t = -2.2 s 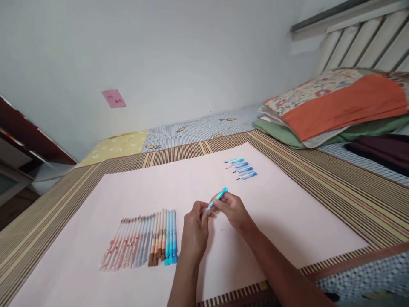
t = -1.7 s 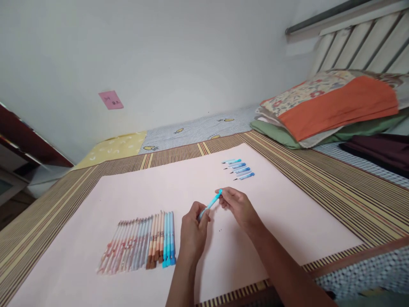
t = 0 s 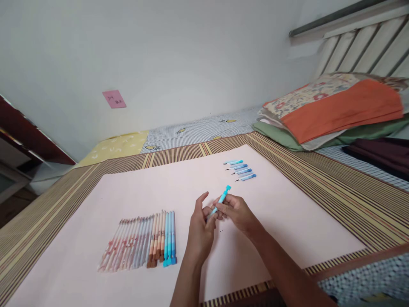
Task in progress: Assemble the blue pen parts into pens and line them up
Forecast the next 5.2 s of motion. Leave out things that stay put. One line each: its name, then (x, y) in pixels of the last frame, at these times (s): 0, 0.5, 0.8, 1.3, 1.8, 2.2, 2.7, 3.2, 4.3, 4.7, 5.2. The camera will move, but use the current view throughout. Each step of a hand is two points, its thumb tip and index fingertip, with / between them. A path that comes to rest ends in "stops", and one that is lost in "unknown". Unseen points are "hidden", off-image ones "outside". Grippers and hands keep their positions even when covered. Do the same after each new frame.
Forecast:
turquoise pen upper barrel with decorative top: (224, 194) (225, 196) (230, 195) (241, 193) (246, 192) (243, 188) (232, 190) (223, 197) (207, 210) (202, 204) (197, 203)
pale blue pen lower barrel: (213, 212) (208, 213) (206, 215) (196, 216) (195, 211) (193, 211) (201, 211) (203, 212) (197, 215) (194, 211) (189, 209)
white pen refill with dark tip: hidden (213, 207) (212, 208) (201, 210) (198, 207) (196, 204) (203, 202) (204, 200) (227, 155) (270, 221) (270, 221)
left hand: (216, 212)/(209, 195) (211, 211)/(213, 212) (209, 213)/(211, 216) (199, 213)/(200, 217) (196, 211)/(197, 215) (196, 211)/(198, 210) (210, 207)/(210, 207) (214, 207)/(213, 202) (212, 208)/(212, 209) (206, 205)/(204, 203) (203, 202)/(200, 201)
right hand: (215, 203)/(214, 205) (216, 199)/(216, 203) (225, 193)/(226, 195) (236, 197)/(238, 198) (243, 195)/(243, 195) (236, 192)/(241, 178) (226, 194)/(230, 181) (223, 195)/(221, 191) (209, 207)/(206, 203) (206, 208)/(202, 209) (263, 210)/(255, 212)

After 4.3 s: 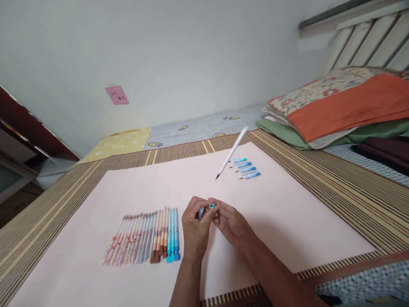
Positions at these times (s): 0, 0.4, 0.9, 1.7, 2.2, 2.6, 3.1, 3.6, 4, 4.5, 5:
turquoise pen upper barrel with decorative top: (211, 207) (205, 201) (201, 200) (206, 205) (209, 206) (200, 203) (189, 200) (191, 199) (198, 201) (200, 203) (200, 204)
pale blue pen lower barrel: (201, 212) (197, 208) (192, 206) (198, 208) (202, 210) (191, 211) (179, 208) (181, 208) (188, 208) stops
white pen refill with dark tip: (232, 152) (277, 221) (277, 221) (217, 196) (207, 198) (189, 201) (176, 197) (178, 197) (187, 198) (190, 198) (186, 196)
small metal pen spring: (221, 208) (221, 208) (221, 208) (221, 208) hidden hidden hidden (206, 198) (199, 198) hidden hidden
left hand: (216, 206)/(216, 206) (209, 202)/(207, 200) (207, 199)/(203, 199) (210, 205)/(208, 207) (211, 206)/(210, 210) (202, 207)/(199, 213) (191, 201)/(190, 198) (194, 201)/(193, 199) (202, 202)/(201, 203) (203, 204)/(202, 208) (205, 202)/(203, 200)
right hand: (213, 205)/(209, 201) (210, 206)/(206, 207) (267, 209)/(259, 211) (224, 194)/(222, 198) (213, 194)/(212, 200) (191, 201)/(185, 199) (206, 206)/(204, 211) (206, 199)/(206, 201) (205, 197)/(200, 201) (202, 200)/(196, 207) (202, 211)/(200, 209)

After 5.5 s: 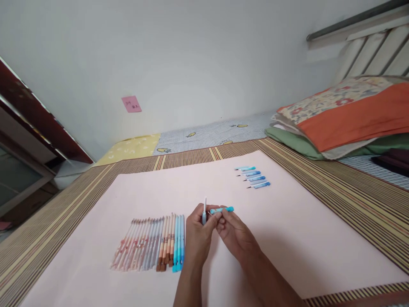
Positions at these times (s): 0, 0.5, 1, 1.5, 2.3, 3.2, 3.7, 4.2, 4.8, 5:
turquoise pen upper barrel with decorative top: (222, 210) (238, 199) (240, 197) (234, 201) (231, 201) (237, 200) (242, 200) (239, 205) stops
pale blue pen lower barrel: (204, 218) (215, 212) (220, 216) (221, 215) (224, 215) (222, 216) (208, 210) stops
white pen refill with dark tip: (205, 206) (219, 202) (226, 208) hidden hidden hidden hidden hidden hidden hidden
left hand: (219, 211)/(219, 209) (217, 209)/(223, 206) (222, 214)/(227, 222) (223, 215)/(222, 214) (226, 212)/(228, 219) (217, 220)/(212, 194) (215, 209)/(211, 207) (215, 208)/(212, 213) (216, 209)/(215, 209) (219, 212)/(216, 206)
right hand: (222, 209)/(222, 210) (238, 196)/(236, 197) (240, 195)/(235, 195) (230, 203)/(226, 202) (225, 209)/(221, 207) (227, 204)/(228, 205) (230, 200)/(229, 201) (227, 206)/(225, 204) stops

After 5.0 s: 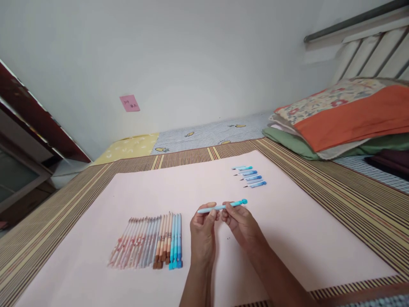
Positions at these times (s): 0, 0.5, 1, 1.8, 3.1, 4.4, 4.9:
turquoise pen upper barrel with decorative top: (236, 203) (237, 202) (235, 201) (236, 201) (249, 201) stops
white pen refill with dark tip: hidden (217, 209) (217, 208) (216, 205) (213, 205) (227, 207) (239, 199)
left hand: (215, 210)/(213, 205) (212, 205)/(212, 209) (203, 209)/(209, 213) (202, 210)/(204, 212) (201, 212)/(202, 213) (212, 213)/(211, 209) (207, 208)/(205, 209)
right hand: (225, 203)/(223, 205) (225, 203)/(224, 202) (226, 201)/(225, 200) (232, 199)/(231, 201) (246, 204)/(246, 208) (226, 202)/(225, 205) (244, 193)/(242, 198)

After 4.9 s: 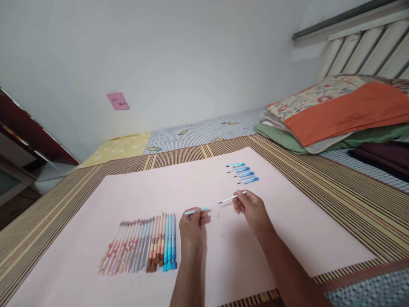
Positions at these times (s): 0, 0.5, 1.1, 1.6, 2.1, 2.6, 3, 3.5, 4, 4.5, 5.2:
pale blue pen lower barrel: (197, 211) (195, 207) (196, 207) (194, 206) (192, 206) (190, 205) (188, 205) (190, 205) (190, 205) (195, 208) (203, 206)
white pen refill with dark tip: (232, 197) (234, 196) (228, 199) (227, 196) (216, 203) (210, 205) (211, 203) (216, 202) (220, 199) (225, 198) (221, 200)
left hand: (200, 208)/(199, 209) (200, 211)/(199, 204) (200, 208)/(198, 207) (193, 209)/(194, 201) (191, 209)/(192, 198) (190, 207)/(187, 202) (190, 203)/(187, 204) (191, 205)/(188, 205) (195, 206)/(191, 204) (200, 210)/(200, 210) (204, 211)/(207, 204)
right hand: (236, 190)/(234, 196) (238, 188)/(236, 194) (233, 191)/(230, 197) (236, 189)/(230, 195) (223, 199)/(217, 204) (216, 205)/(209, 204) (220, 200)/(212, 202) (224, 195)/(218, 200) (229, 193)/(223, 198) (233, 190)/(227, 196) (228, 196)/(220, 201)

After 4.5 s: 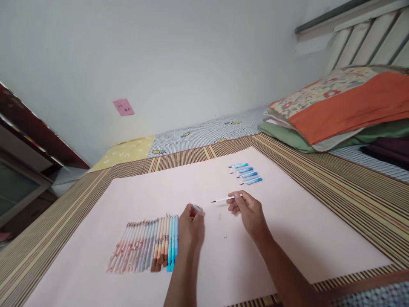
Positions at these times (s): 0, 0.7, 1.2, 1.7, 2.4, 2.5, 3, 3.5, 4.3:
pale blue pen lower barrel: (198, 209) (206, 207) (207, 207) (198, 210) (192, 209) (190, 210) (191, 210) (192, 209) (196, 210)
white pen refill with dark tip: (227, 199) (223, 202) (227, 201) (232, 197) (227, 200) (224, 201) (212, 210) stops
left hand: (203, 211)/(203, 211) (206, 212)/(209, 205) (205, 211)/(211, 204) (201, 212)/(202, 210) (192, 211)/(190, 206) (190, 212)/(189, 206) (191, 212)/(189, 207) (193, 209)/(192, 209) (199, 211)/(198, 211)
right hand: (235, 191)/(229, 197) (229, 197)/(222, 202) (232, 195)/(227, 202) (241, 189)/(235, 197) (239, 189)/(232, 197) (236, 193)/(228, 200) (222, 209)/(213, 208) (220, 207)/(211, 207) (212, 210)/(208, 218)

